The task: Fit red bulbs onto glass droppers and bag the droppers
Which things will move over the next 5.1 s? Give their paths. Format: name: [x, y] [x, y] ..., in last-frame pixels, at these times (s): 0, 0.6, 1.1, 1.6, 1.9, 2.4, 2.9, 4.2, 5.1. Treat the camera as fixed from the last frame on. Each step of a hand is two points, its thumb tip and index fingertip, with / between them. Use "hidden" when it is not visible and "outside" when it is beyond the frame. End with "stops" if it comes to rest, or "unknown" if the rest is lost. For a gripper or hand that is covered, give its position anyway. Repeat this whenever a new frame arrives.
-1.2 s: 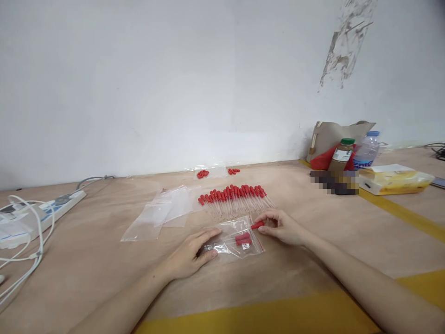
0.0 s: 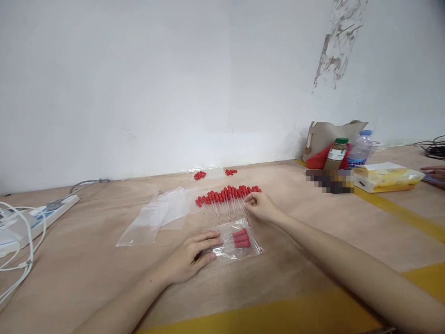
glass dropper with red bulb: hidden [230, 194] [250, 192] [264, 208] [259, 213] [250, 229] [235, 235] hidden hidden
glass dropper with red bulb: hidden hidden hidden hidden hidden hidden hidden [248, 194] [271, 210]
right hand: [245, 206]/[245, 204] [233, 201]/[232, 192] [248, 200]/[245, 186] [258, 209]/[266, 197] [257, 210]/[263, 207] [252, 231]/[252, 227] [250, 227]/[250, 219] [243, 194]/[247, 196] [265, 207]/[274, 196]

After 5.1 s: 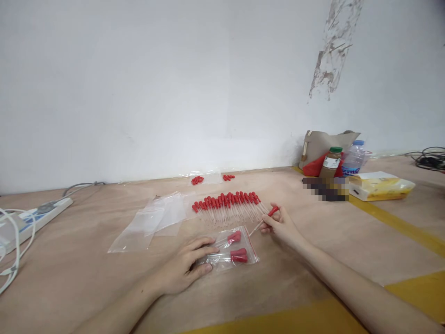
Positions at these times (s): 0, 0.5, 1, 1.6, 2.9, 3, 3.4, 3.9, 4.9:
clear zip bag: [229, 249] [229, 247] [228, 247] [231, 251] [281, 204] [284, 201] stops
clear zip bag: [135, 233] [135, 233] [135, 233] [135, 233] [138, 226] [142, 224] [225, 275] [225, 267] [220, 261]
glass dropper with red bulb: [267, 217] [246, 238] [235, 246] hidden hidden hidden hidden hidden hidden
glass dropper with red bulb: hidden hidden hidden hidden hidden hidden hidden [262, 206] [253, 198]
left hand: [209, 267]/[220, 251] [209, 267]/[220, 252] [210, 267]/[220, 247] [210, 268]/[221, 247] [151, 220]/[154, 223] [157, 217]/[160, 213] [201, 264]/[219, 272] [218, 286]/[227, 264] [224, 288]/[234, 267]
right hand: [261, 214]/[270, 203] [253, 235]/[252, 235] [244, 243]/[243, 240] [243, 237]/[248, 232] unknown

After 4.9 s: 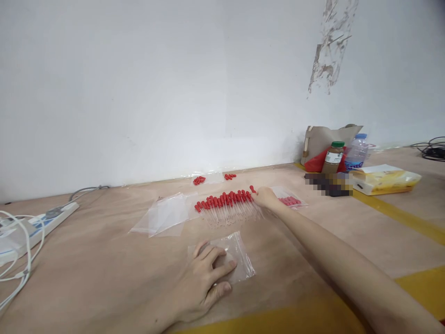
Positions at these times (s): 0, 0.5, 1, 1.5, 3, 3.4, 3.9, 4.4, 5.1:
clear zip bag: [224, 260] [236, 255] [235, 253] [231, 251] [235, 249] stops
glass dropper with red bulb: [255, 196] [268, 208] [259, 224] [252, 242] [241, 254] stops
glass dropper with red bulb: hidden hidden hidden hidden [262, 199] [258, 196] [267, 214] [252, 239] [241, 251]
left hand: [229, 286]/[238, 266] [243, 276]/[250, 255] [240, 271]/[249, 246] [240, 267]/[245, 237] [220, 268]/[230, 252] [220, 269]/[230, 251] [215, 267]/[230, 252] [216, 268]/[228, 245] [215, 269]/[229, 254]
right hand: [253, 195]/[254, 199] [261, 214]/[270, 195] [259, 216]/[260, 218] [259, 243]/[256, 240] [259, 204]/[261, 202] [259, 198]/[259, 195] [262, 212]/[269, 203] [259, 240]/[259, 235] [266, 204]/[268, 202]

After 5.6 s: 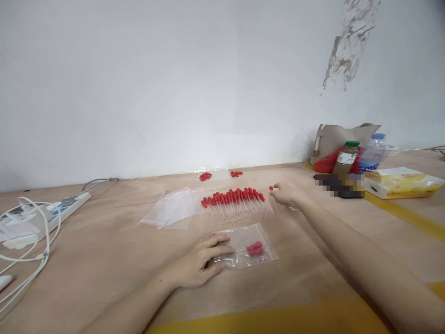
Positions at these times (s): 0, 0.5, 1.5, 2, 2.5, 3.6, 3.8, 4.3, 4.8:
glass dropper with red bulb: [273, 196] [276, 214] [253, 240] [247, 243] [247, 243] hidden hidden hidden hidden
glass dropper with red bulb: hidden hidden [267, 203] [267, 203] [271, 198] [257, 234] [253, 235] [247, 236] [243, 235]
left hand: [224, 266]/[237, 252] [225, 267]/[237, 252] [226, 266]/[235, 240] [225, 266]/[236, 246] [225, 266]/[236, 246] [226, 265]/[235, 240] stops
right hand: [271, 195]/[271, 195] [276, 210]/[279, 202] [262, 236]/[261, 233] [272, 206]/[273, 205] [270, 198]/[268, 191] [264, 233]/[264, 225] [259, 228]/[262, 224] [258, 238]/[257, 230] [260, 239]/[256, 236]

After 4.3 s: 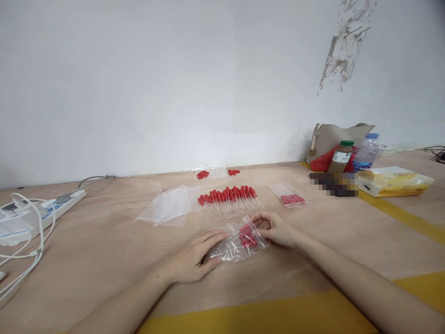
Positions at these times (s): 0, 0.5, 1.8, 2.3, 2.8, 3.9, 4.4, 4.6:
clear zip bag: [238, 239] [239, 240] [240, 239] [241, 240] [242, 241] [242, 241] [244, 243] [246, 246]
glass dropper with red bulb: hidden hidden [256, 197] [266, 195] [274, 207] [244, 234] hidden hidden
left hand: [220, 260]/[230, 236] [220, 260]/[230, 237] [219, 260]/[234, 244] [218, 260]/[233, 245] [218, 259]/[232, 246] [218, 259]/[234, 245] [219, 262]/[235, 249] [221, 263]/[235, 243]
right hand: [252, 234]/[251, 226] [254, 235]/[250, 233] [257, 200]/[256, 200] [263, 193]/[264, 187] [271, 207]/[280, 198] [255, 227]/[256, 222] [253, 227]/[260, 233] [254, 230]/[260, 236]

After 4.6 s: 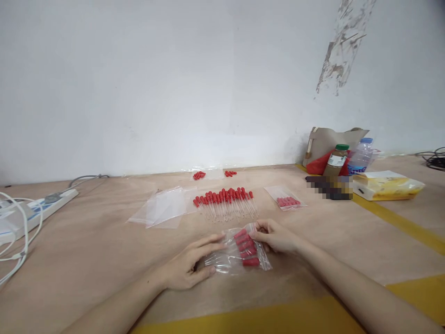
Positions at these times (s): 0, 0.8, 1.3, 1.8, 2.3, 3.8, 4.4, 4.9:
clear zip bag: [240, 250] [277, 197] stops
clear zip bag: [165, 207] [167, 204] [195, 205] [245, 269] [237, 247] [234, 244] stops
glass dropper with red bulb: hidden hidden hidden [252, 199] [265, 197] [245, 240] [238, 246] [238, 246]
left hand: [214, 268]/[229, 247] [168, 215]/[170, 214] [183, 215]/[184, 214] [221, 290]/[234, 257] [217, 264]/[227, 246] [219, 260]/[228, 239] [213, 254]/[223, 248] [212, 256]/[222, 249]
right hand: [249, 234]/[254, 239] [282, 199]/[293, 197] [274, 201]/[274, 202] [252, 199]/[253, 198] [263, 195]/[266, 183] [249, 243]/[254, 236] [256, 224]/[259, 228] [246, 196]/[247, 191]

